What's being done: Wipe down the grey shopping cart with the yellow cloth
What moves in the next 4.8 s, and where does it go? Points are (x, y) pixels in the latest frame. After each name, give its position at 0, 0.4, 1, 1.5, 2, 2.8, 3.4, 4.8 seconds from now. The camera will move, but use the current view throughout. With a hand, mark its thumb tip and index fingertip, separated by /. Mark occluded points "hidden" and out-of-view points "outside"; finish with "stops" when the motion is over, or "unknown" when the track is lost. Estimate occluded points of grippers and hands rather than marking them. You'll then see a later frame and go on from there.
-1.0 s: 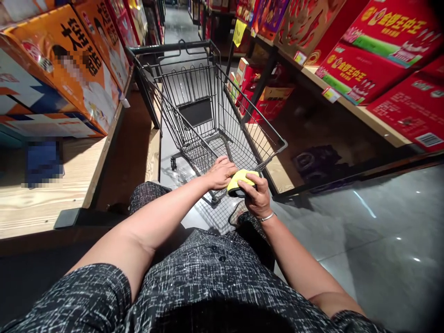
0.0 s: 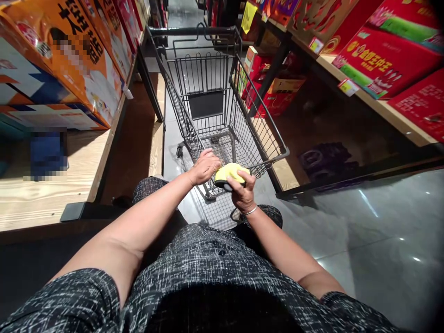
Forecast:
grey wire shopping cart: (216, 120) (218, 121) (221, 121) (223, 118) (224, 116) stops
yellow cloth: (230, 175) (216, 196) (213, 176) (217, 173) (215, 190) (227, 172) (255, 157) (220, 170)
left hand: (220, 162)/(219, 172) (208, 153)/(207, 166) (212, 154)/(209, 162) (210, 151)/(212, 157) (208, 149)/(211, 156) (207, 168)/(218, 154) (204, 169)/(217, 152) (202, 137)/(197, 138)
right hand: (231, 184)/(225, 179) (218, 200)/(211, 200) (216, 183)/(207, 179) (222, 178)/(213, 173) (220, 194)/(213, 193) (231, 181)/(223, 176) (260, 171)/(254, 155) (219, 179)/(212, 176)

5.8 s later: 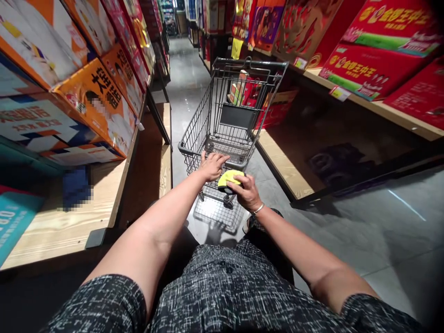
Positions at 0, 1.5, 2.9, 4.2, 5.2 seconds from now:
grey wire shopping cart: (229, 128) (232, 123) (229, 124) (219, 132) (226, 140)
yellow cloth: (230, 179) (230, 164) (218, 174) (226, 134) (215, 150)
left hand: (222, 169)/(230, 157) (217, 151)/(216, 153) (214, 154)/(215, 153) (190, 166)/(194, 164) (186, 168)/(188, 161)
right hand: (235, 186)/(226, 183) (231, 176)/(229, 166) (224, 183)/(217, 174) (229, 141)/(223, 139) (227, 158)/(216, 151)

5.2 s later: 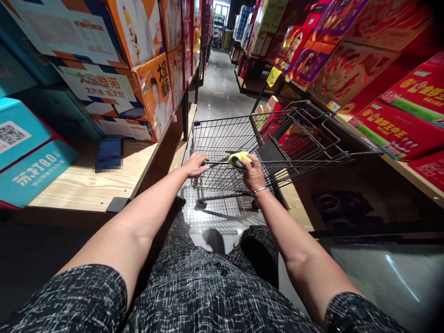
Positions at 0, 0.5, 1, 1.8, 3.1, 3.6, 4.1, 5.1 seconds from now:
yellow cloth: (239, 159) (220, 164) (201, 189) (221, 171) (221, 191) (238, 170) (229, 178) (288, 161)
left hand: (208, 167)/(210, 162) (207, 153)/(212, 159) (210, 157)/(213, 162) (207, 156)/(212, 161) (217, 177)/(218, 161) (208, 171)/(209, 156) (219, 173)/(223, 156) (208, 164)/(215, 155)
right hand: (247, 169)/(240, 160) (224, 173)/(218, 166) (202, 197)/(196, 193) (224, 178)/(217, 174) (226, 197)/(218, 194) (242, 177)/(239, 166) (235, 186)/(228, 179) (290, 168)/(287, 158)

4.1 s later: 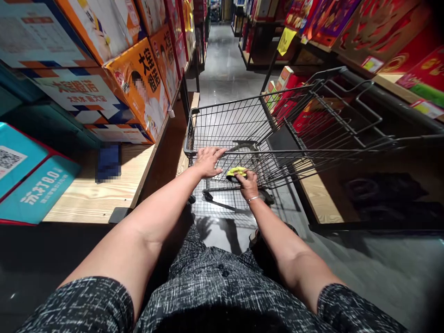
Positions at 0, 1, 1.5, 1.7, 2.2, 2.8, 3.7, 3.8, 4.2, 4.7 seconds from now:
yellow cloth: (237, 173) (306, 149) (241, 147) (263, 148) (313, 146) (269, 150) (271, 160) (288, 152) (239, 181) (292, 161)
left hand: (222, 171)/(226, 150) (211, 161)/(217, 150) (232, 165)/(233, 149) (227, 163)/(231, 148) (229, 163)/(233, 146) (227, 151)/(228, 145) (231, 156)/(228, 144) (231, 156)/(228, 144) (229, 157)/(227, 144) (228, 163)/(226, 143)
right hand: (244, 181)/(235, 174) (309, 157)/(305, 145) (248, 157)/(238, 145) (272, 158)/(262, 144) (315, 158)/(314, 143) (271, 161)/(266, 148) (277, 167)/(271, 157) (288, 159)/(287, 148) (242, 187)/(235, 184) (296, 166)/(291, 158)

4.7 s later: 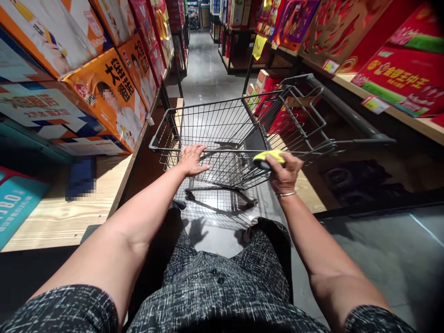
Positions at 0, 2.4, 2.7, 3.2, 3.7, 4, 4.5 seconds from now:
grey wire shopping cart: (234, 141) (234, 141) (229, 142) (225, 148) (223, 149) (223, 149) (213, 149)
yellow cloth: (268, 159) (335, 144) (324, 144) (315, 152) (349, 159) (328, 167) (255, 169)
left hand: (209, 167)/(206, 147) (240, 163)/(243, 151) (233, 169)/(238, 156) (225, 169)/(229, 158) (228, 163)/(227, 156) (220, 156)/(219, 145) (242, 169)/(243, 164)
right hand: (272, 164)/(266, 156) (331, 155)/(334, 138) (320, 156)/(320, 140) (329, 156)/(316, 151) (362, 165)/(345, 157) (343, 181)/(319, 160) (264, 184)/(248, 183)

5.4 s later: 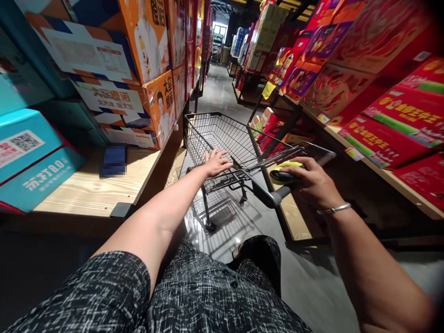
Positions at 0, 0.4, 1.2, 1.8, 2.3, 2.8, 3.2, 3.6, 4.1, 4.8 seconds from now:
grey wire shopping cart: (232, 157) (235, 157) (229, 156) (224, 155) (217, 153) (222, 153) (223, 154) (225, 150) (228, 153) (230, 152)
yellow cloth: (285, 172) (255, 179) (212, 173) (221, 162) (226, 156) (304, 157) (251, 160) (216, 167) (278, 166) (218, 172)
left hand: (233, 165)/(229, 169) (220, 159)/(221, 157) unknown
right hand: (296, 179)/(280, 172) (266, 196)/(249, 177) (225, 174)/(210, 177) unknown

